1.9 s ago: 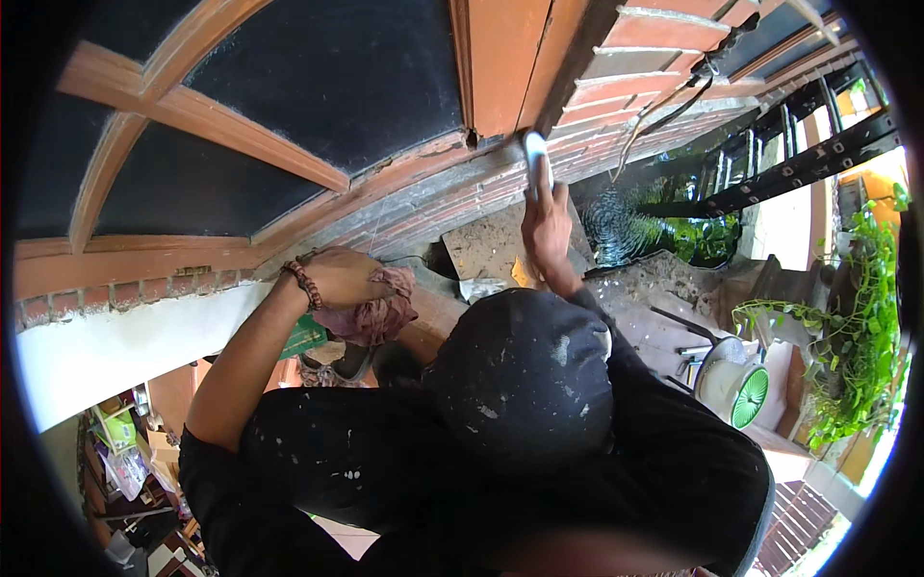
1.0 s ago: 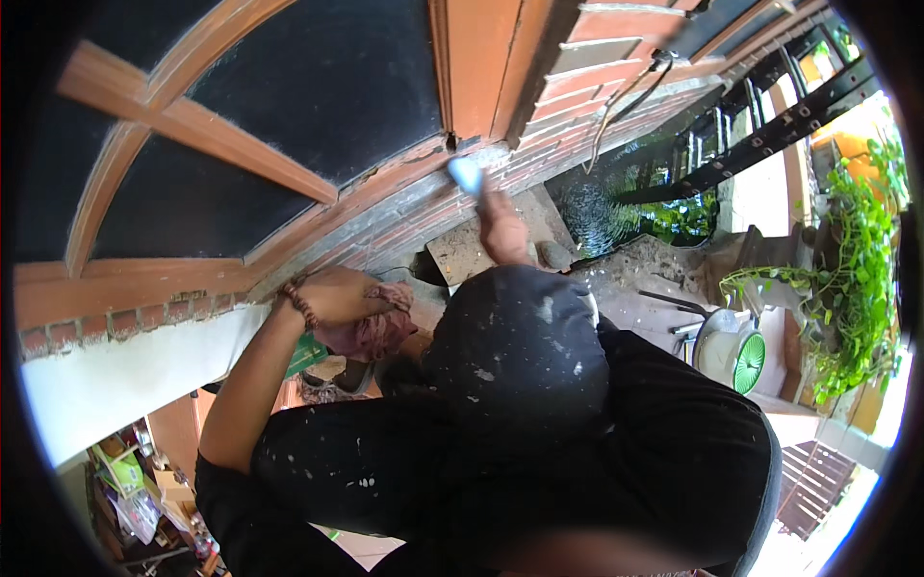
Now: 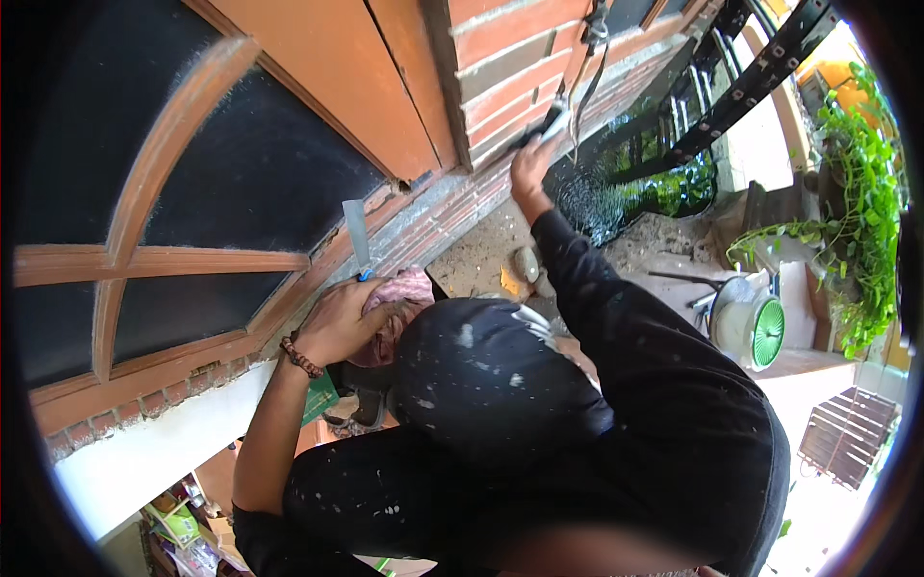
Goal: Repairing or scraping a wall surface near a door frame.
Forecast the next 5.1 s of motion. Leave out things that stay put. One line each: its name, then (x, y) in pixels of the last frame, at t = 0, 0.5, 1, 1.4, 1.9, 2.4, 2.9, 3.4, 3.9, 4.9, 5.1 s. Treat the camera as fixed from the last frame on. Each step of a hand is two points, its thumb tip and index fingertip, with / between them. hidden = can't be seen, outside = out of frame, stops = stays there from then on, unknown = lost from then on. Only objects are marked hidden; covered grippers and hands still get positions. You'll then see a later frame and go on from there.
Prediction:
pale blue scrub brush with black bristles: (547, 124) (469, 211) (404, 320) (401, 317) (398, 314) (490, 160) (543, 157) (521, 166) (529, 144) (483, 149) (520, 129)
pink cloth rag: (394, 312) (369, 321) (351, 327) (346, 359) (353, 350) (376, 329) (392, 325) (380, 338) (369, 310) (369, 337) (389, 334)
putty knife with blue handle: (358, 242) (344, 241) (335, 236) (323, 267) (332, 262) (374, 270) (399, 256) (387, 260) (367, 219) (367, 264) (389, 250)
left hand: (392, 306)/(390, 292) (360, 309)/(364, 290) (344, 305)/(343, 300) (341, 330)/(339, 318) (355, 325)/(352, 314) (389, 303)/(391, 293) (408, 304)/(399, 299) (391, 315)/(391, 308) (379, 288)/(373, 273) (379, 306)/(383, 296) (394, 309)/(397, 303)
right hand: (533, 143)/(563, 132) (459, 224)/(477, 207) (397, 329)/(395, 308) (385, 309)/(380, 298) (410, 303)/(412, 293) (502, 158)/(532, 139) (536, 165)/(554, 148) (522, 158)/(539, 142) (544, 131)/(530, 126) (495, 143)/(522, 122) (505, 140)/(543, 119)

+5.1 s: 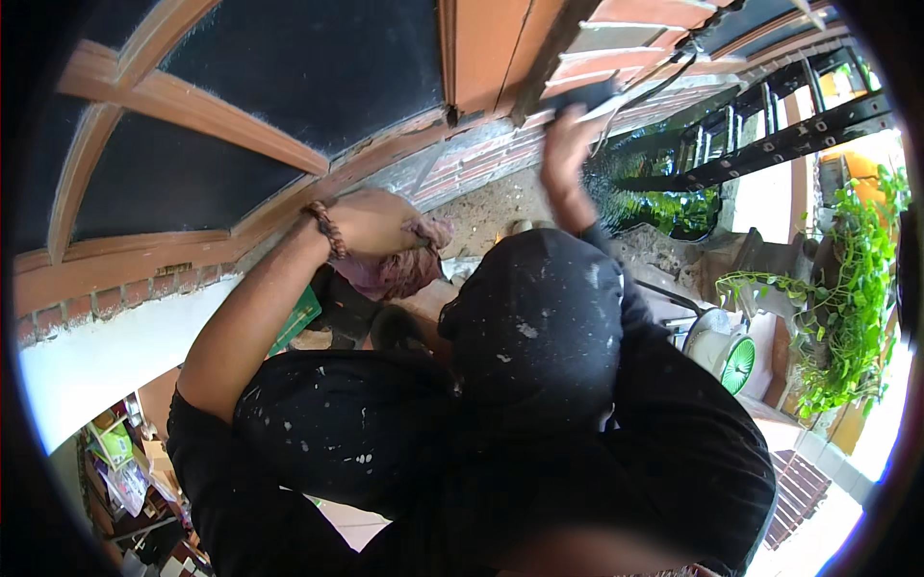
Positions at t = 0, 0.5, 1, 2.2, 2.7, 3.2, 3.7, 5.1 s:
pale blue scrub brush with black bristles: (586, 104) (643, 89) (604, 89) (640, 51) (624, 46) (682, 9) (728, 28) (730, 1)
pink cloth rag: (399, 265) (402, 261) (419, 257) (413, 262) (444, 243) (648, 45) (612, 52) (598, 93)
putty knife with blue handle: (424, 176) (436, 173) (463, 174) (451, 179) (474, 149) outside outside outside
left hand: (414, 239)/(415, 234) (426, 242)/(420, 235) (443, 237)/(449, 234) (443, 243)/(432, 236) (465, 219)/(468, 212) (653, 43)/outside (627, 45)/(637, 3) (602, 53)/(598, 32)
right hand: (567, 109)/(612, 103) (613, 90)/(628, 94) (588, 98)/(624, 88) (601, 69)/(644, 60) (623, 56)/(704, 68) (596, 46)/(693, 36) (681, 26)/(752, 46) outside/(755, 3)

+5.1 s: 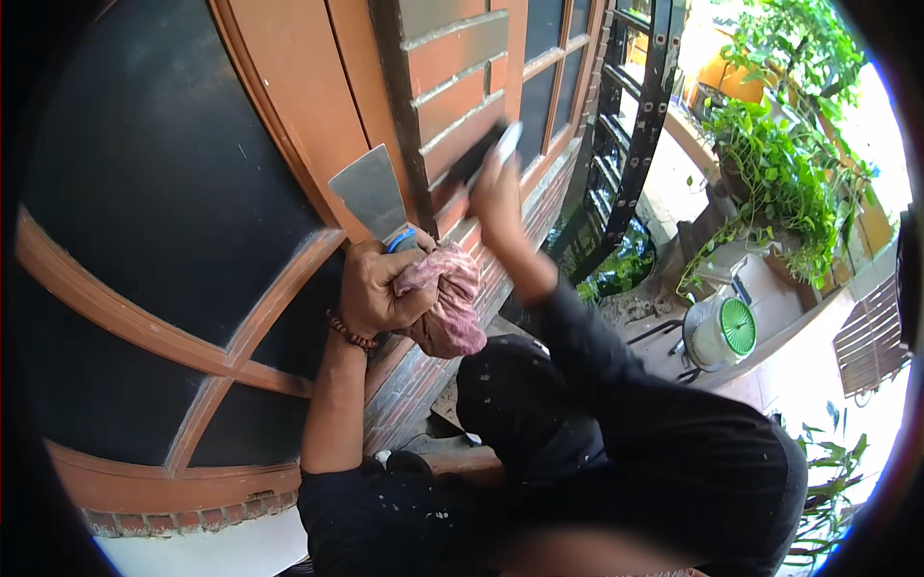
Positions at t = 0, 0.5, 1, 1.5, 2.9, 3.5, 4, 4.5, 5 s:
pale blue scrub brush with black bristles: (488, 153) (505, 153) (520, 98) (477, 101) (475, 124) (485, 90) (493, 146) (484, 92) (475, 25)
pink cloth rag: (445, 299) (436, 327) (437, 317) (425, 309) (426, 366) (429, 345) (438, 326) (442, 324) (443, 332)
putty knife with blue handle: (377, 203) (372, 203) (377, 187) (361, 188) (387, 221) (387, 210) (393, 193) (403, 202) (414, 203)
left hand: (433, 281)/(428, 268) (424, 304)/(413, 279) (431, 298)/(422, 267) (421, 278)/(399, 272) (416, 335)/(406, 323) (422, 303)/(404, 296) (437, 286)/(425, 273) (444, 288)/(420, 285) (448, 294)/(432, 280)
right hand: (492, 140)/(503, 130) (505, 165)/(495, 163) (515, 90)/(516, 102) (471, 104)/(491, 93) (462, 157)/(498, 116) (494, 123)/(503, 70) (495, 162)/(510, 123) (489, 120)/(504, 71) (505, 23)/(459, 12)

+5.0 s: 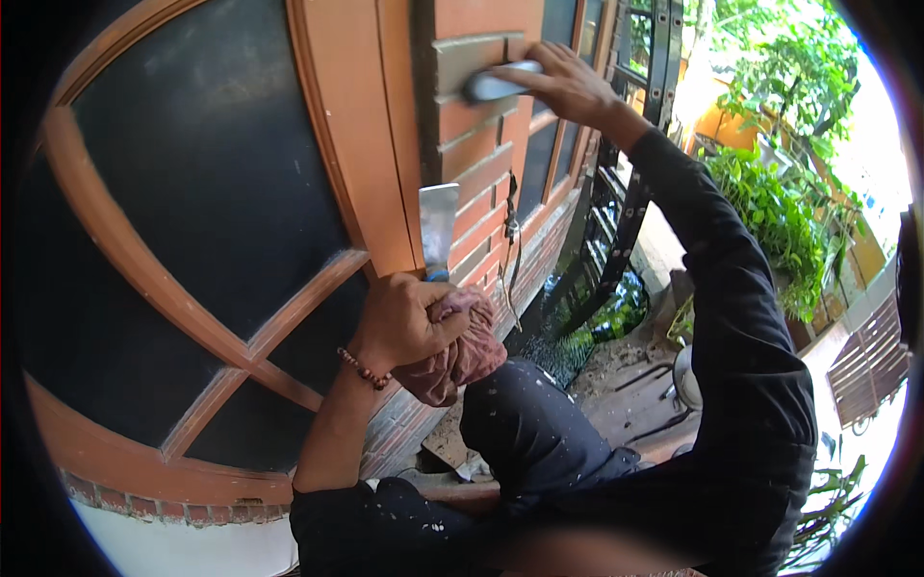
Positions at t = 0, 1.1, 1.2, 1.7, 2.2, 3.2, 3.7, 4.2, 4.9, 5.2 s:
pale blue scrub brush with black bristles: (500, 82) (532, 33) (554, 29) (446, 6) outside outside outside (513, 13) (473, 215) (479, 321)
pink cloth rag: (453, 346) (475, 325) (476, 320) (466, 245) (458, 266) (456, 286) (458, 299) (428, 285) (377, 306) (395, 329)
putty knife with blue handle: (437, 231) (434, 202) (418, 202) (350, 135) (337, 149) (362, 170) (382, 173) (323, 178) hidden hidden
left hand: (461, 312)/(447, 301) (467, 293)/(455, 283) (464, 290)/(451, 278) (452, 182)/(435, 185) (438, 207)/(432, 190) (452, 235)/(439, 220) (460, 250)/(446, 232) (417, 238)/(407, 227) (347, 208)/(341, 194) (394, 230)/(385, 235)
right hand: (523, 83)/(488, 70) (533, 44)/(511, 9) (557, 39)/(543, 1) (480, 20)/outside outside outside outside (522, 44)/(536, 12) (475, 246)/(490, 217) (495, 332)/(492, 301)

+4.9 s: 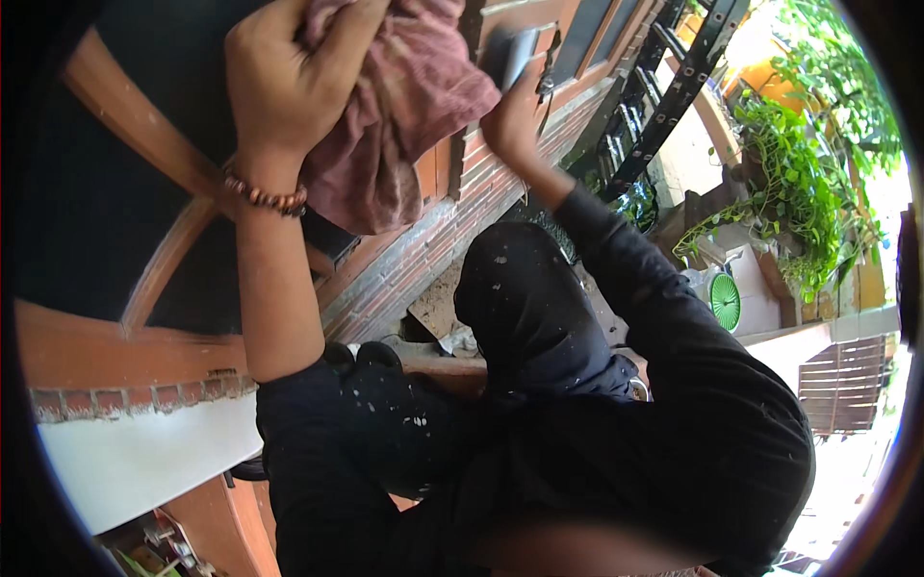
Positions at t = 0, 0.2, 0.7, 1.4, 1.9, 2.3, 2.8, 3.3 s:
pale blue scrub brush with black bristles: (513, 59) (495, 177) hidden hidden hidden (440, 138) hidden hidden
pink cloth rag: (393, 108) (411, 136) (451, 195) (414, 212) (427, 204) (471, 205) (470, 212) (447, 210)
left hand: outside (439, 4)/(421, 21) (513, 132)/(492, 85) (464, 170)/(453, 129) (317, 162)/(327, 138) (471, 175)/(465, 145) (511, 159)/(507, 119) (481, 145)/(449, 107)
right hand: (508, 92)/(531, 65) (509, 192)/(512, 159) (501, 145)/(522, 90) (488, 164)/(483, 139) (545, 271)/(540, 257) (588, 395)/(598, 373) (589, 419)/(595, 398) (594, 374)/(599, 352)

